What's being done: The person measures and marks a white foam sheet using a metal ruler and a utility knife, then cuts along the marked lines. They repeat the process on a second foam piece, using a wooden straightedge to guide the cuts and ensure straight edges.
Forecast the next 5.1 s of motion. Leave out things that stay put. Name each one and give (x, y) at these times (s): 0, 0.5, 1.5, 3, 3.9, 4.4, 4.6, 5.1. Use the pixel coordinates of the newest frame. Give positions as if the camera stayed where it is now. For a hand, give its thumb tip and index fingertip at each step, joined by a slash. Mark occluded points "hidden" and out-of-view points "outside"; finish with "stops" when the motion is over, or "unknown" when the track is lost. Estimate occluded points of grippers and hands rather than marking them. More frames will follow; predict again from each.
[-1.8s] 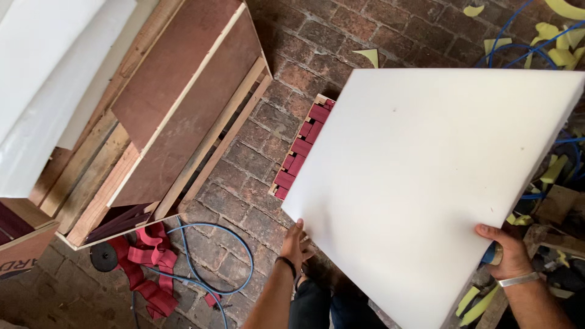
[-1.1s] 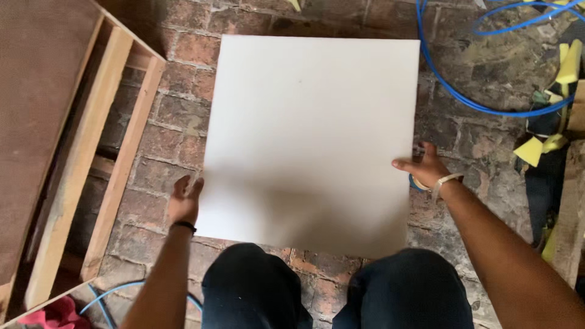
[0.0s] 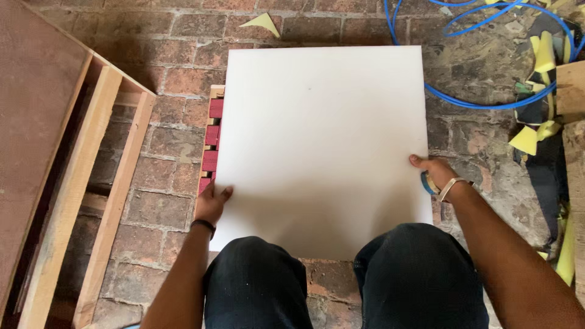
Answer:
square white foam sheet: (322, 148) (355, 158) (376, 200) stops
blue tape measure: (429, 183) (455, 198) (470, 217) (165, 269) (146, 241) (189, 247) (195, 249) (195, 255)
left hand: (233, 187)/(228, 182) (262, 200)/(244, 195) (257, 233)/(246, 222) (178, 265)/(183, 262) (154, 242)/(160, 238) (196, 252)/(201, 247) (200, 252)/(203, 247) (199, 258)/(204, 254)
right hand: (410, 156)/(415, 162) (436, 171)/(438, 178) (454, 189)/(460, 175) (247, 258)/(258, 240) (265, 271)/(276, 215) (260, 272)/(270, 215) (257, 272)/(267, 215) (254, 271)/(259, 211)

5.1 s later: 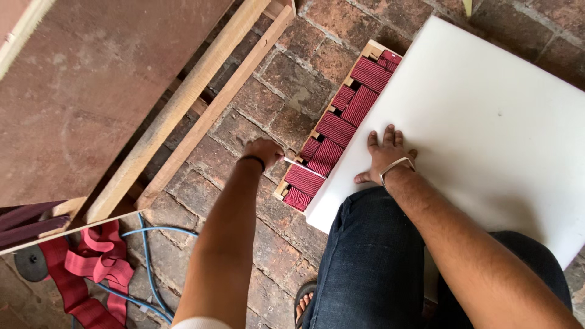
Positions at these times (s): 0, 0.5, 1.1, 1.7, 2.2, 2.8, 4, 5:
square white foam sheet: (462, 154) (462, 154) (497, 134) (504, 140) (510, 141) (520, 128) outside outside
wooden seat frame with red webbing: (340, 123) (340, 123) (340, 123) (387, 91) (399, 94) (404, 93) outside (451, 25)
blue tape measure: (275, 155) (278, 192) hidden hidden hidden hidden hidden hidden
left hand: (280, 159)/(282, 158) (285, 189)/(284, 183) (396, 165)/(377, 136) (406, 161)/(389, 132) (411, 161)/(393, 133) (390, 157)/(371, 135) (387, 260)/(385, 257) (389, 242)/(391, 243)
right hand: (354, 182)/(372, 131) (408, 144)/(416, 121) (538, 209)/(540, 212) (516, 195)/(515, 202) (517, 194)/(515, 203) (565, 188)/(566, 202) (386, 114)/(393, 78) (354, 112)/(354, 112)

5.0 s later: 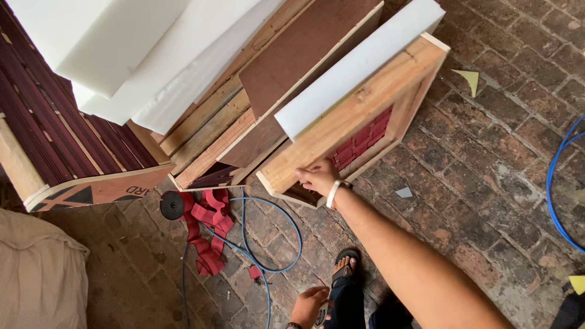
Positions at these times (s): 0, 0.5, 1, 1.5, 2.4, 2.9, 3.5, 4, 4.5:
square white foam sheet: (358, 69) (390, 69) (390, 69) (390, 69) hidden hidden hidden hidden hidden
wooden seat frame with red webbing: (361, 128) (417, 156) (417, 156) (417, 156) hidden hidden hidden hidden hidden
blue tape measure: hidden hidden (446, 301) outside outside outside outside outside outside
left hand: (322, 293)/(327, 292) (347, 287)/(342, 273) (500, 308)/(478, 272) outside outside outside outside outside outside
right hand: (298, 167)/(301, 165) (381, 211)/(377, 198) (478, 306)/(464, 294) outside outside outside outside outside outside

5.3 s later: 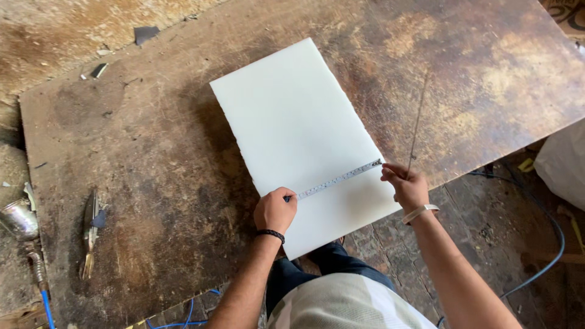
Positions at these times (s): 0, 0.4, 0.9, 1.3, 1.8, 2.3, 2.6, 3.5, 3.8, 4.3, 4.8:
blue tape measure: (287, 198) (296, 197) (281, 203) (284, 204) (284, 206) (250, 218) (281, 206) stops
thin metal ruler blade: (417, 128) (406, 159) (399, 118) (401, 157) (357, 186) (354, 186) (352, 187) (359, 213) (362, 215) (364, 217) (359, 216)
left hand: (294, 197)/(293, 196) (303, 196)/(301, 195) (291, 201)/(286, 201) (292, 202)/(289, 201) (291, 203)/(288, 203) (258, 214)/(256, 213) (286, 204)/(284, 202) stops
right hand: (385, 172)/(384, 168) (384, 165)/(384, 166) (387, 164)/(389, 166) (397, 188)/(394, 179) (339, 181)/(351, 173) (338, 178)/(351, 169) (337, 178)/(351, 165) (363, 226)/(357, 205) stops

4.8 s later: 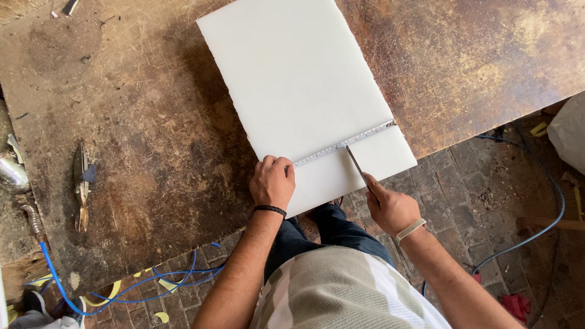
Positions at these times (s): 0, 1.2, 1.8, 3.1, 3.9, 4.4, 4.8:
blue tape measure: (285, 170) (284, 170) (250, 79) (226, 48) (226, 49) (225, 45) (222, 63)
thin metal ruler blade: (367, 185) (368, 190) (360, 138) (312, 74) (305, 73) (321, 96) (331, 105)
left hand: (291, 168)/(288, 166) (292, 168)/(288, 168) (257, 82)/(258, 85) (236, 52)/(232, 52) (237, 52)/(234, 53) (236, 47)/(234, 46) (235, 64)/(233, 64)
right hand: (370, 193)/(365, 173) (371, 201)/(368, 182) (357, 142)/(359, 120) (303, 62)/(299, 49) (302, 64)/(298, 50) (310, 81)/(309, 68) (323, 84)/(324, 90)

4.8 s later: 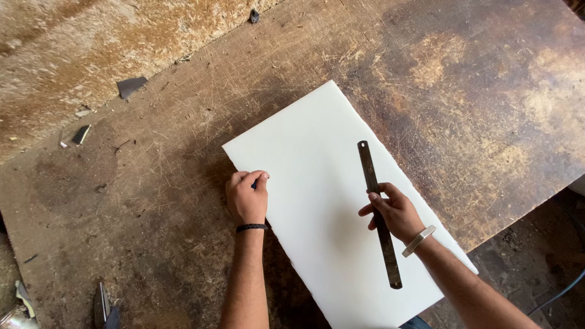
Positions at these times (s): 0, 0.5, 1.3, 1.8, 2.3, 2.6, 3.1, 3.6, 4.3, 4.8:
blue tape measure: (255, 184) (252, 219) stops
thin metal ruler blade: (379, 215) (453, 245) outside outside outside outside hidden hidden (543, 230) (479, 222)
long wooden straightedge: hidden hidden outside outside outside outside outside (494, 233) (386, 213) (365, 195)
left hand: (264, 176)/(261, 175) (303, 201)/(290, 187) outside outside outside outside outside outside (537, 261)/(510, 253) (449, 209)/(399, 210)
right hand: (368, 194)/(366, 196) (445, 247)/(437, 234) outside outside outside outside outside outside (565, 262)/(549, 263) (500, 258)/(482, 245)

